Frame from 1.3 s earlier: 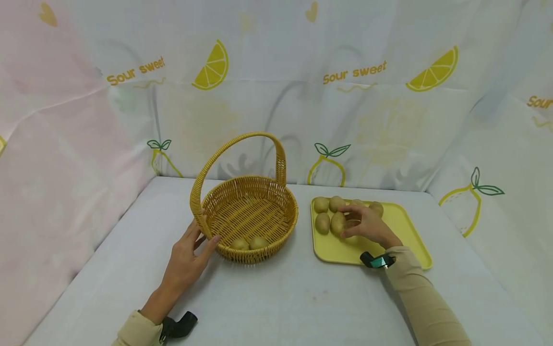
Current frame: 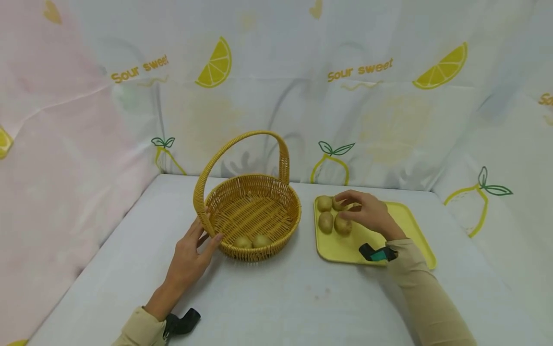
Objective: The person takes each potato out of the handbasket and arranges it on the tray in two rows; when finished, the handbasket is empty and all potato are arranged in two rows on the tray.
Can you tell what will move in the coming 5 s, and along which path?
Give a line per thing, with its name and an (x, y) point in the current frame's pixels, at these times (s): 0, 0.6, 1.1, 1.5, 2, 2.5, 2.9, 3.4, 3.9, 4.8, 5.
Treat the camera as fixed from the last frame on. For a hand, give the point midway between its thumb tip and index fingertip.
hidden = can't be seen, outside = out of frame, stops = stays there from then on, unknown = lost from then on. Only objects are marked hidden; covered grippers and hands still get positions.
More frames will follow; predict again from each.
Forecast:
round potato: (261, 241) (261, 241) (261, 241) (261, 241) (252, 237) (247, 225) (247, 229) (247, 219) (244, 209) (247, 196) (252, 194)
round potato: (243, 243) (243, 243) (243, 243) (243, 243) (233, 237) (222, 222) stops
right hand: (331, 207) (263, 208) (245, 219) (249, 236) (243, 235) (237, 222) (238, 231) (239, 218) (237, 210) (241, 198) (244, 196)

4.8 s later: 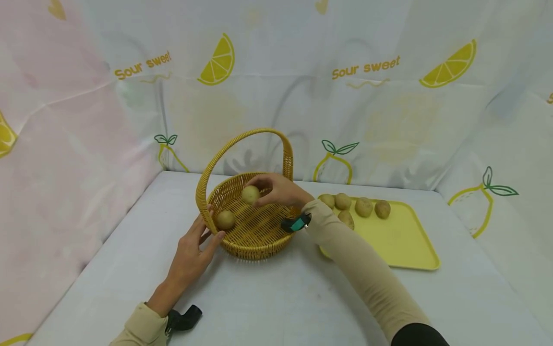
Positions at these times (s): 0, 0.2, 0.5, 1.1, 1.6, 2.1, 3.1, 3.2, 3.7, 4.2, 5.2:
round potato: (251, 195) (255, 193) (262, 191) (281, 190) (297, 191) (312, 192) (337, 197) (339, 198) (350, 202) (362, 209) (368, 218)
right hand: (244, 197) (247, 195) (255, 193) (274, 191) (290, 192) (304, 194) (330, 199) (333, 199) (344, 204) (355, 211) (361, 217)

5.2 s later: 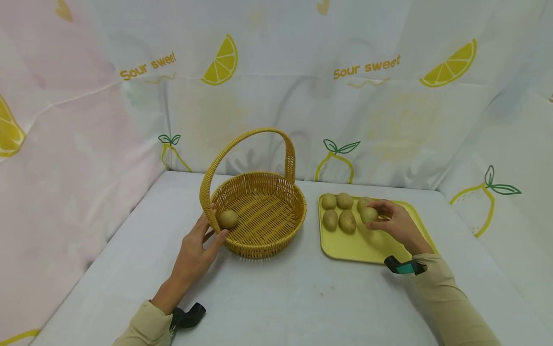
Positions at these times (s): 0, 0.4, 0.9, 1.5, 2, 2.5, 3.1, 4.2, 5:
right hand: (362, 216) (363, 219) (363, 222) (362, 221) (363, 222) (362, 210) (328, 186) (261, 183) (227, 203)

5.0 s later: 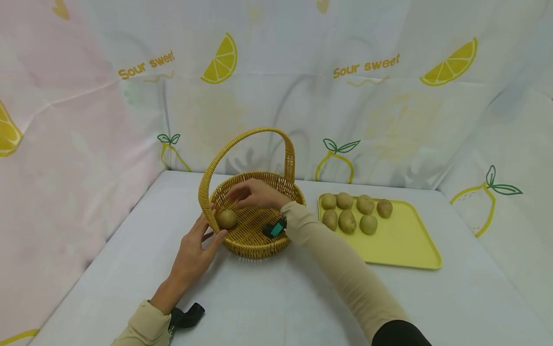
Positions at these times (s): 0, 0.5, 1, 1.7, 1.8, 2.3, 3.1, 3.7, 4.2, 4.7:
round potato: (227, 219) (227, 219) (230, 221) (232, 214) (232, 212) (232, 201) (243, 192) (257, 189) (269, 187) (280, 187)
right hand: (226, 203) (223, 219) (225, 221) (225, 217) (225, 215) (224, 203) (235, 194) (249, 190) (261, 188) (272, 187)

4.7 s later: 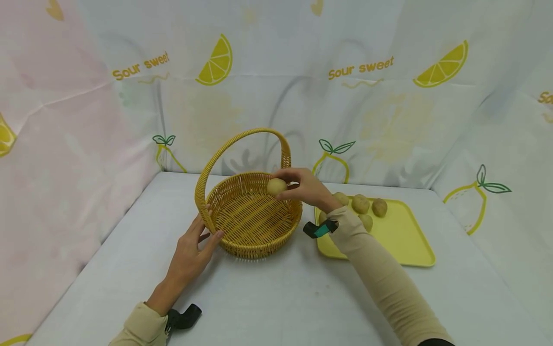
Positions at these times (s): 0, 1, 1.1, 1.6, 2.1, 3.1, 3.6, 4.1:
round potato: (276, 187) (311, 188) (315, 187) (336, 194) (353, 200) (382, 208) (387, 217) (383, 224)
right hand: (269, 187) (304, 187) (307, 187) (329, 194) (346, 199) (377, 207) (380, 216) (378, 223)

